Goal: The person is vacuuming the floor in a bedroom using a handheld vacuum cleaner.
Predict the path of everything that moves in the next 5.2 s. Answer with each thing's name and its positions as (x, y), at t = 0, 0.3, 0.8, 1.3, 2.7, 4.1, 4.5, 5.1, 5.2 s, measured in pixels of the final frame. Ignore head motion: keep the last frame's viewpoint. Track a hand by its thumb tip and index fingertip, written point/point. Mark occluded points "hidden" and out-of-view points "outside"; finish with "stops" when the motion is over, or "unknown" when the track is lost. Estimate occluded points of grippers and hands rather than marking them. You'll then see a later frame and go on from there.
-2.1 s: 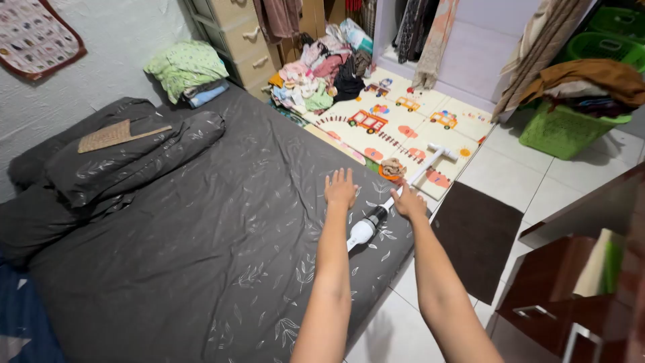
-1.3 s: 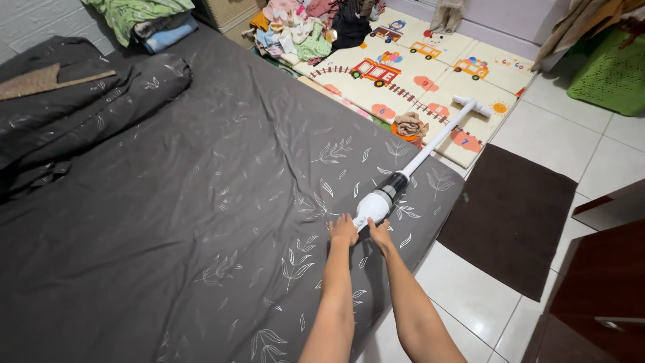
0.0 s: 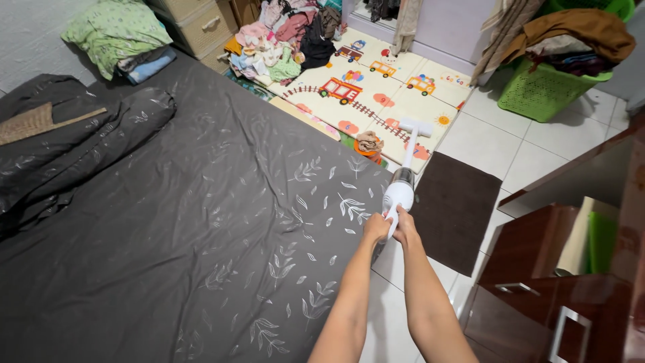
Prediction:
white stick vacuum cleaner: (403, 178) (405, 176) (408, 177) (404, 179) (245, 98) outside outside outside outside
left hand: (394, 217)/(384, 219) (397, 216)/(390, 216) (394, 210)/(388, 221) (393, 200)/(395, 215) (266, 133)/(279, 141) (99, 342)/(120, 332) outside outside outside
right hand: (399, 204)/(388, 208) (402, 200)/(392, 206) (403, 195)/(390, 209) (393, 208)/(404, 218) (272, 138)/(282, 142) (109, 340)/(123, 335) outside outside outside

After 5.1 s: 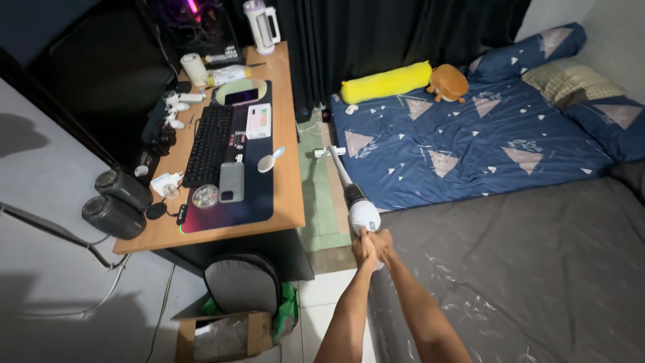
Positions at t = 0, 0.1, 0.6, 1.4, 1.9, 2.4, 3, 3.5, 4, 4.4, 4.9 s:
white stick vacuum cleaner: (355, 197) (350, 195) (343, 194) (341, 224) (337, 216) (334, 195) (330, 193) (319, 180) (335, 196) (347, 210) (335, 195)
left hand: (362, 225)/(368, 234) (356, 223)/(362, 231) (347, 218)/(354, 225) (343, 239)/(352, 254) (337, 230)/(346, 245) (337, 205)/(343, 216) (332, 194)/(338, 205) (325, 192)/(325, 194) (339, 217)/(344, 211) (349, 230)/(357, 230) (344, 210)/(343, 213)
right hand: (363, 230)/(371, 240) (358, 229)/(369, 238) (351, 225)/(359, 233) (345, 250)/(354, 261) (340, 246)/(344, 253) (341, 221)/(342, 223) (335, 215)/(341, 220) (326, 200)/(325, 202) (341, 222)/(345, 220) (355, 235)/(369, 228) (342, 213)/(350, 204)

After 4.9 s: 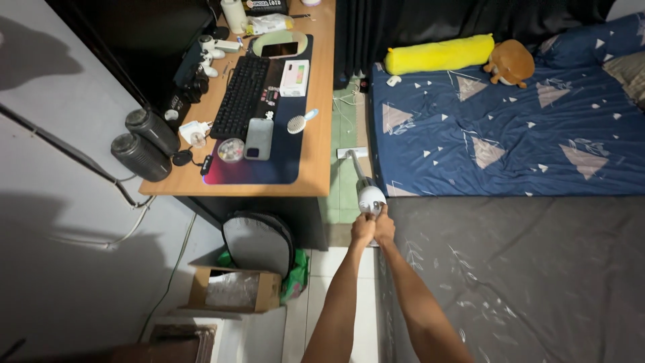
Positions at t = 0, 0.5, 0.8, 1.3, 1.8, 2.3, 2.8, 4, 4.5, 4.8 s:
white stick vacuum cleaner: (366, 188) (364, 163) (365, 166) (365, 152) (361, 137) (351, 149) (348, 142) (351, 151) (366, 157) (372, 169)
left hand: (373, 212)/(371, 213) (375, 187)/(370, 187) (383, 187)/(376, 195) (380, 169)/(376, 180) (375, 160)/(370, 160) (363, 162)/(364, 174) (359, 162)/(358, 163) (363, 171)/(362, 178) (384, 175)/(388, 179) (389, 188)/(393, 188)
right hand: (370, 213)/(382, 202) (372, 189)/(382, 176) (375, 187)/(388, 175) (375, 168)/(384, 158) (367, 159)/(377, 142) (365, 167)/(369, 153) (355, 164)/(363, 150) (360, 172)/(365, 157) (382, 176)/(387, 159) (383, 192)/(392, 174)

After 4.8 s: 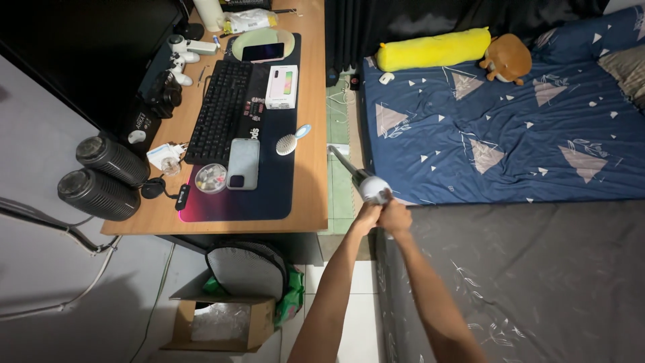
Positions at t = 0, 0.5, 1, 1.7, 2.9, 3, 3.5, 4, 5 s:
white stick vacuum cleaner: (363, 180) (362, 187) (384, 199) (395, 221) (417, 231) (416, 236) (397, 220) (404, 209) (398, 262)
left hand: (383, 203)/(387, 201) (376, 212)/(381, 215) (407, 231)/(413, 229) (416, 251)/(418, 249) (445, 261)/(442, 257) (441, 266)/(438, 260) (411, 250)/(409, 252) (418, 234)/(419, 238) (416, 288)/(418, 298)
right hand: (376, 210)/(386, 187) (371, 220)/(379, 195) (402, 244)/(406, 216) (413, 267)/(414, 241) (441, 275)/(451, 249) (438, 280)/(450, 252) (407, 256)/(416, 231) (415, 241)/(427, 218) (416, 309)/(420, 279)

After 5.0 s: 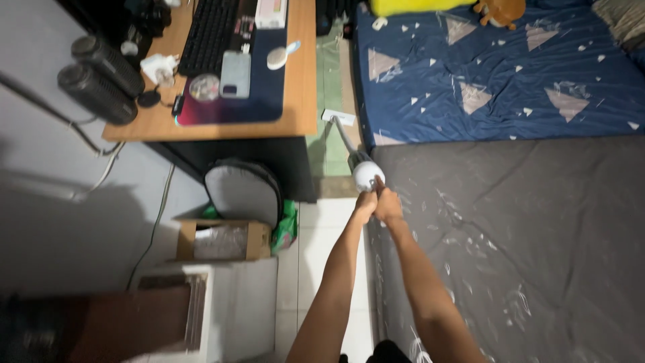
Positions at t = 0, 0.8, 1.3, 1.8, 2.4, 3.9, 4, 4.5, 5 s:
white stick vacuum cleaner: (360, 162) (343, 155) (332, 135) (322, 150) (330, 145) (325, 142) (327, 141) (329, 111) (325, 86)
left hand: (376, 184)/(378, 196) (361, 171)/(369, 175) (343, 152)/(351, 161) (345, 167)/(354, 175) (344, 163)/(353, 171) (337, 159)/(344, 169) (338, 155)/(344, 167) (340, 128)/(345, 143) (342, 106)/(343, 114)
right hand: (373, 196)/(377, 173) (363, 191)/(360, 161) (343, 164)/(343, 141) (343, 173)/(339, 154) (343, 174)/(340, 153) (340, 177)/(336, 148) (339, 177)/(337, 146) (341, 148)/(336, 119) (338, 118)/(332, 92)

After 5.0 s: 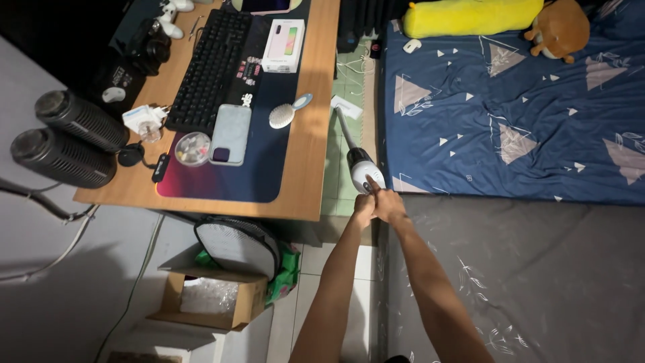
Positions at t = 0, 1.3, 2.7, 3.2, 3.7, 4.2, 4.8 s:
white stick vacuum cleaner: (359, 160) (351, 171) (356, 228) (349, 249) (348, 247) (337, 276) (355, 271)
left hand: (376, 186)/(376, 193) (357, 187)/(365, 196) (370, 249)/(374, 255) (366, 265)/(376, 271) (367, 264)/(379, 269) (360, 288)/(380, 294) (369, 285)/(383, 286)
right hand: (371, 206)/(367, 173) (362, 202)/(367, 178) (369, 275)/(373, 240) (379, 311)/(370, 262) (370, 300)/(368, 261) (358, 332)/(361, 291) (367, 324)/(370, 291)

